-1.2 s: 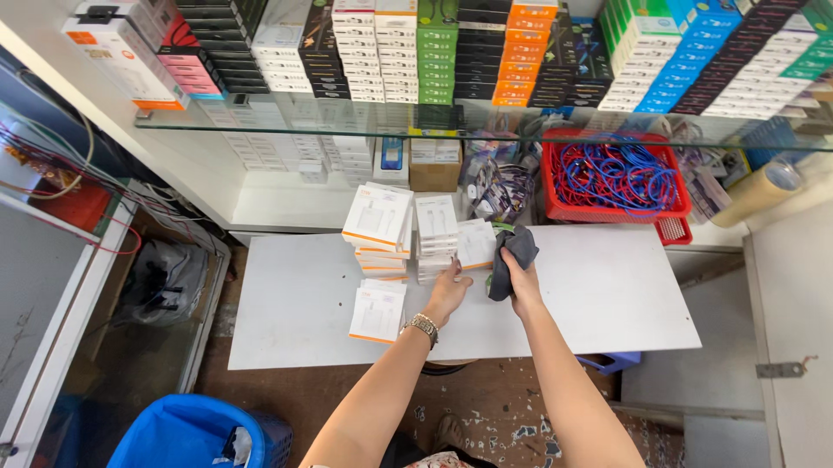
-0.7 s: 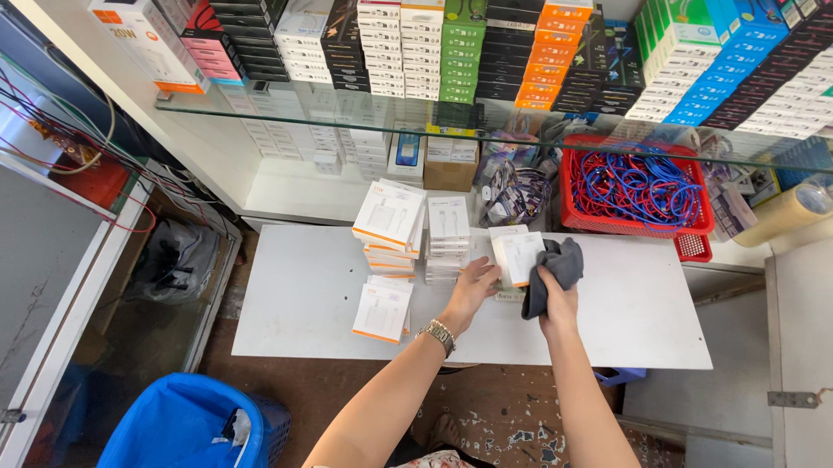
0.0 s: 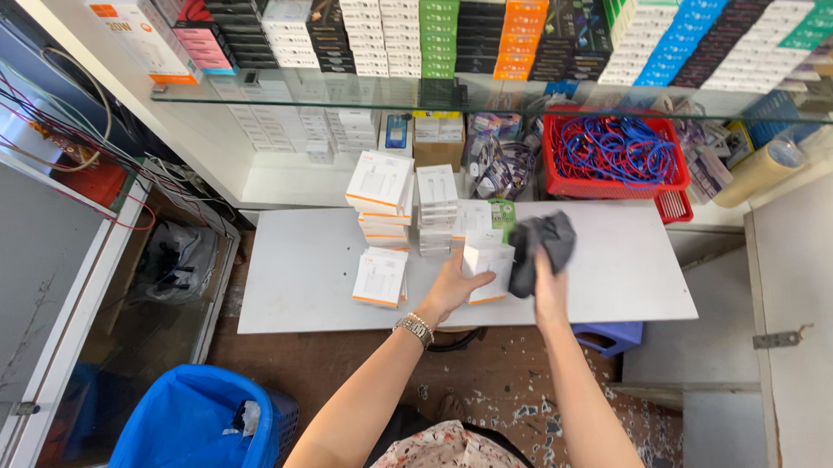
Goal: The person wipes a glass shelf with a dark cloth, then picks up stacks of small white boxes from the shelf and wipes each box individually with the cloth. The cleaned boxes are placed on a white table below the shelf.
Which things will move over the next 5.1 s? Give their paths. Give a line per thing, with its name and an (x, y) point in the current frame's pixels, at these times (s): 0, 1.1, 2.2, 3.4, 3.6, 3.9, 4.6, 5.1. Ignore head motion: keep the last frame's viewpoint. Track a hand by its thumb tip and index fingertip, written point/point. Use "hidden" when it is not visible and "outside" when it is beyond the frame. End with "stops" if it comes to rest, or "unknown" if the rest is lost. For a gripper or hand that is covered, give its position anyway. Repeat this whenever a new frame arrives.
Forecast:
dark grey cloth: (541, 248) (538, 250) (532, 268) (533, 255) (523, 243) (510, 230) (533, 248) (562, 244)
white box with orange stripe: (487, 269) (493, 279) (484, 255) (376, 276) stops
white box with orange stripe: (474, 217) (474, 217) (474, 217) (474, 217) (474, 217) (472, 215) (494, 232) (513, 257)
left hand: (493, 276)/(485, 250) (501, 286)/(500, 263) (483, 256)/(466, 234) (466, 266)/(450, 240) (469, 262)/(447, 237) (470, 260)/(456, 243) (476, 227)/(482, 229) (504, 251)/(501, 238)
right hand: (530, 248)/(535, 234) (529, 255)/(524, 248) (520, 270)/(518, 263) (525, 247)/(534, 241) (513, 237)/(523, 233) (494, 229)/(507, 226) (521, 251)/(534, 237) (547, 248)/(565, 238)

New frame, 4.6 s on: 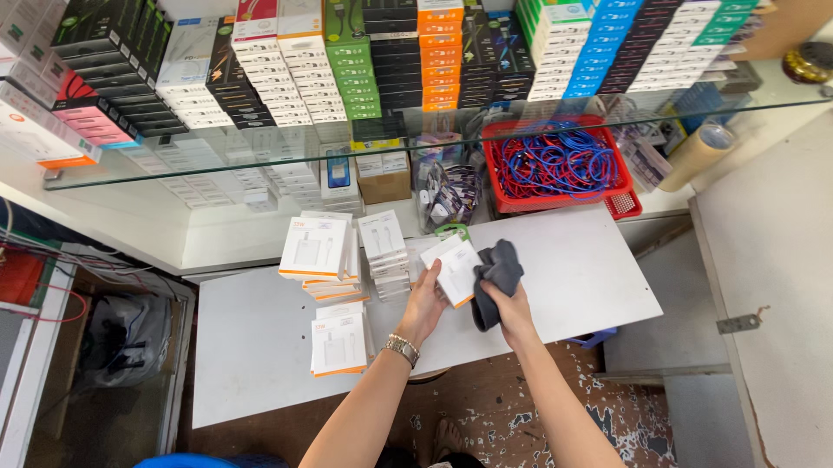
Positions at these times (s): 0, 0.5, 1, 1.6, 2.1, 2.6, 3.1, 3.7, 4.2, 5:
dark grey cloth: (496, 278) (522, 275) (470, 286) (465, 288) (475, 282) (457, 315) (455, 294) (490, 274) (477, 261) (472, 272)
white box with orange stripe: (454, 269) (474, 304) (445, 330) (439, 338) (442, 325) (381, 322) (344, 336) (336, 335) stops
white box with orange stripe: (420, 250) (420, 250) (420, 250) (420, 250) (420, 250) (420, 250) (420, 250) (420, 250) (420, 250) (438, 254)
left hand: (436, 265)/(443, 264) (464, 294)/(460, 278) (456, 338)/(444, 302) (457, 336)/(441, 305) (455, 334)/(436, 301) (362, 304)/(347, 287) (329, 320)/(301, 310) (445, 297)/(420, 272) (443, 287)/(410, 273) (453, 273)/(432, 251)
right hand: (484, 285)/(496, 265) (507, 281)/(525, 267) (460, 310)/(469, 277) (454, 311)/(461, 276) (470, 296)/(474, 274) (448, 318)/(448, 304) (461, 286)/(462, 274) (484, 269)/(485, 268) (472, 255)/(473, 259) (462, 272)/(465, 265)

